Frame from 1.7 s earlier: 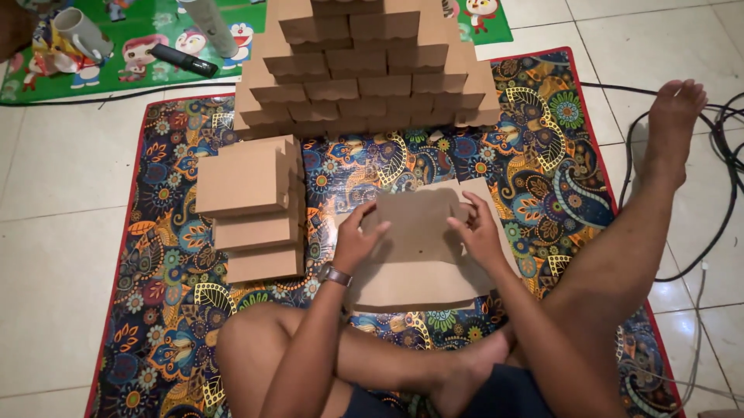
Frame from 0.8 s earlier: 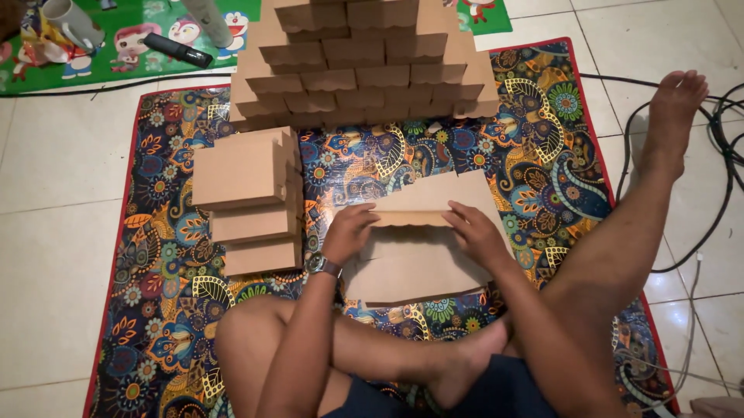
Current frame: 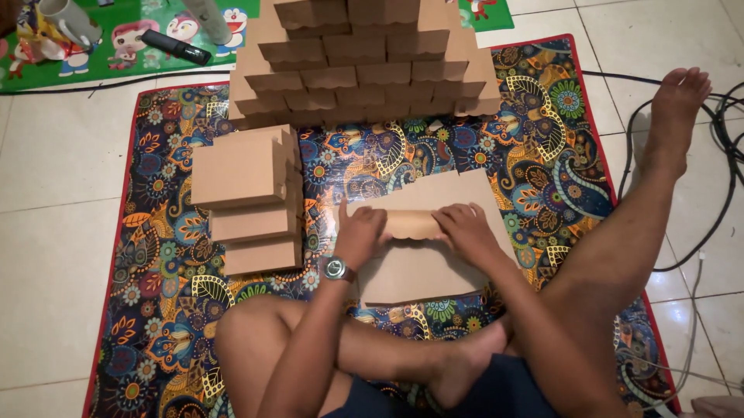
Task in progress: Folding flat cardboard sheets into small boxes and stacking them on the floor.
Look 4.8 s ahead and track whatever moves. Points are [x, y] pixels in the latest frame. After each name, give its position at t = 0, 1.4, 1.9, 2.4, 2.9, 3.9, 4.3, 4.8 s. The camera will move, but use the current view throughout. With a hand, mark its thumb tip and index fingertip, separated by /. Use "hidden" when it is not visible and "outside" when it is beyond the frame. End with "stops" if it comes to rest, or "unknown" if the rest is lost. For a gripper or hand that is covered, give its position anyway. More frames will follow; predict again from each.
brown cardboard box blank: [414, 250] [415, 250] [420, 253] [420, 246] [419, 251] [414, 262] [417, 263] [417, 269]
left hand: [390, 235]/[385, 218] [404, 267]/[413, 251] [406, 271]/[412, 256] [401, 261]/[411, 252] [404, 227]/[409, 220] [405, 297]/[416, 273] [413, 288]/[412, 274] [401, 317]/[419, 282]
right hand: [436, 235]/[434, 214] [432, 269]/[422, 247] [389, 256]/[388, 241] [492, 230]/[496, 226] [426, 280]/[427, 256] [436, 340]/[436, 342] [381, 262]/[389, 242] [480, 248]/[492, 233]

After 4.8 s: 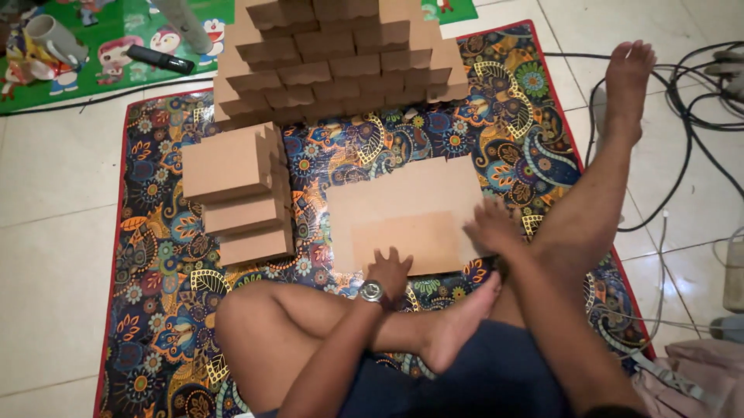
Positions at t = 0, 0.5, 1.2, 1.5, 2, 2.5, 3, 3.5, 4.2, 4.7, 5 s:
brown cardboard box blank: [406, 245] [401, 211] [406, 205] [406, 197] [405, 194] [403, 194] [403, 194] [400, 193] [401, 190] [396, 195] [397, 197]
left hand: [394, 291]/[409, 257] [372, 210]/[359, 187] [372, 250]/[370, 251] [375, 244]/[374, 240] [375, 241]/[375, 238] [390, 242]/[380, 235] [393, 242]/[382, 236] [396, 242]/[383, 238] [402, 246]/[394, 240] [400, 242]/[385, 242] [397, 246]/[388, 244]
right hand: [465, 221]/[477, 207] [455, 228]/[454, 214] [396, 255]/[396, 252] [408, 254]/[412, 257] [404, 244]/[405, 247] [405, 244]/[405, 248] [405, 244]/[407, 245] [409, 243]/[403, 239] [408, 245]/[403, 231] [403, 255]/[402, 253] [404, 250]/[405, 253]

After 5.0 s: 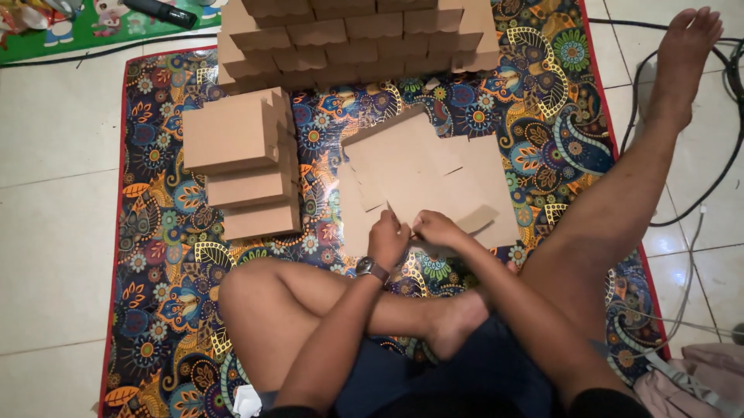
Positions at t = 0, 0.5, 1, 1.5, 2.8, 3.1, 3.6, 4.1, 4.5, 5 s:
left hand: [405, 226]/[396, 224] [389, 227]/[375, 203] [429, 231]/[417, 214] [420, 226]/[423, 223] [424, 231]/[427, 218] [419, 227]/[426, 216] [424, 236]/[430, 224] [424, 239]/[420, 234] [429, 239]/[437, 230] [399, 195]/[363, 181]
right hand: [412, 231]/[413, 234] [445, 210]/[447, 195] [444, 216]/[450, 219] [431, 221]/[433, 226] [432, 222]/[430, 228] [436, 224]/[434, 223] [437, 231]/[434, 232] [439, 234]/[437, 234] [432, 231]/[437, 225] [449, 224]/[454, 213]

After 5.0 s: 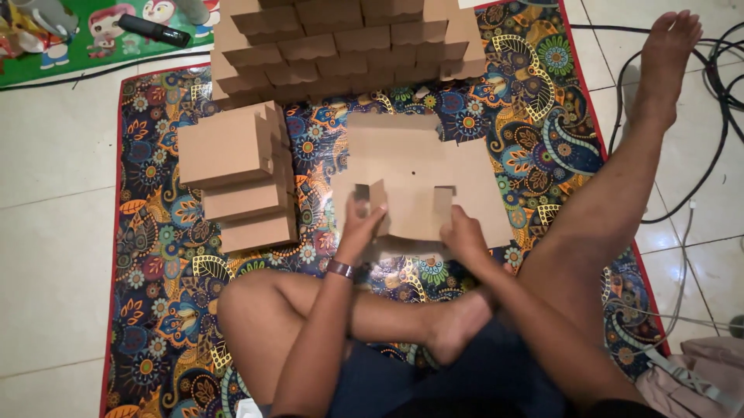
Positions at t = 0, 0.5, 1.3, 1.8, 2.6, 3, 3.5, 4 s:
brown cardboard box blank: [401, 183] [454, 202] [440, 208] [454, 209] [454, 228] stops
left hand: [390, 203]/[356, 190] [447, 267]/[436, 203] [412, 233]/[412, 202] [397, 212]/[400, 213] [398, 220]/[403, 225] [402, 225]/[403, 224] [404, 233]/[406, 228] [415, 233]/[411, 217]
right hand: [443, 229]/[447, 218] [449, 190]/[457, 175] [438, 208]/[442, 196] [444, 213]/[440, 208] [440, 240]/[442, 244] [438, 251]/[438, 245] [434, 233]/[435, 227] [438, 234]/[438, 235]

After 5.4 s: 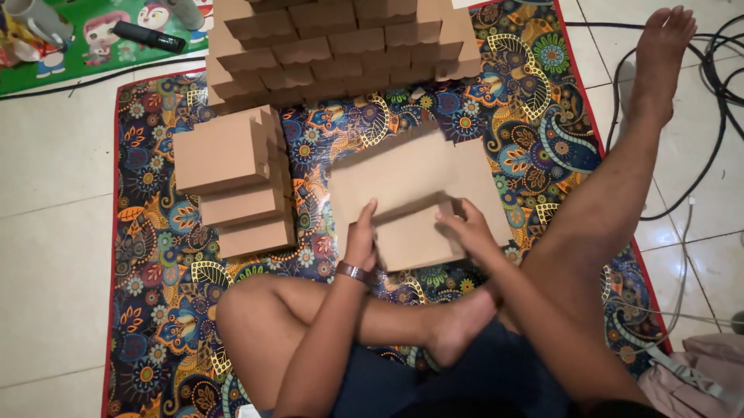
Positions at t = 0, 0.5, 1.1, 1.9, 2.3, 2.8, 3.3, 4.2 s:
brown cardboard box blank: [402, 200] [402, 198] [389, 207] [372, 207] [381, 206] [383, 209] stops
left hand: [375, 198]/[378, 202] [411, 215]/[381, 183] [417, 214]/[405, 221] [383, 209]/[384, 198] [421, 229]/[422, 214] [419, 228]/[418, 217] [420, 226]/[416, 219] [411, 226]/[414, 221]
right hand: [434, 215]/[443, 203] [438, 215]/[448, 202] [421, 229]/[446, 202] [423, 235]/[420, 222] [433, 222]/[432, 216] [435, 223]/[427, 226] [430, 225]/[426, 233] [428, 223]/[426, 225]

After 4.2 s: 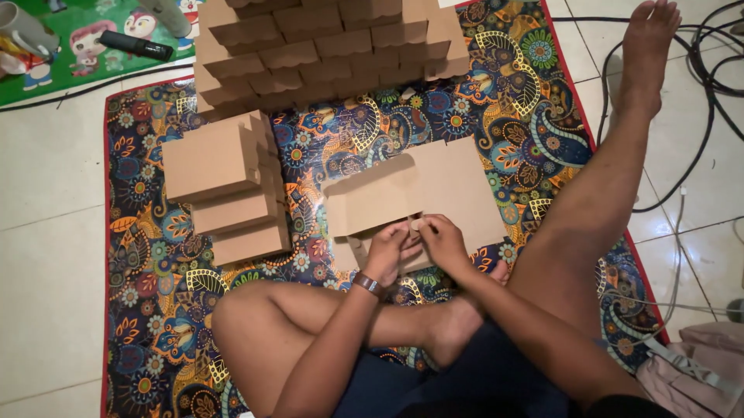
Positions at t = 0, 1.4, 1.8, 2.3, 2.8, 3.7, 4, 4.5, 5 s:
brown cardboard box blank: [377, 214] [379, 223] [379, 224] [378, 225] [379, 229] [413, 206] [429, 215] [438, 213] [429, 210]
left hand: [404, 228]/[407, 223] [407, 240]/[407, 238] [409, 242]/[416, 245] [413, 240]/[419, 239] [416, 238]/[421, 243] [387, 211]/[389, 202] [403, 214]/[411, 206] [407, 214]/[409, 208] [411, 217]/[410, 215]
right hand: [421, 225]/[419, 227] [418, 235]/[420, 239] [417, 245]/[423, 242] [421, 243]/[421, 241] [413, 245]/[416, 238] [419, 223]/[420, 229] [434, 215]/[434, 221] [426, 220]/[423, 221] [424, 219]/[425, 219]

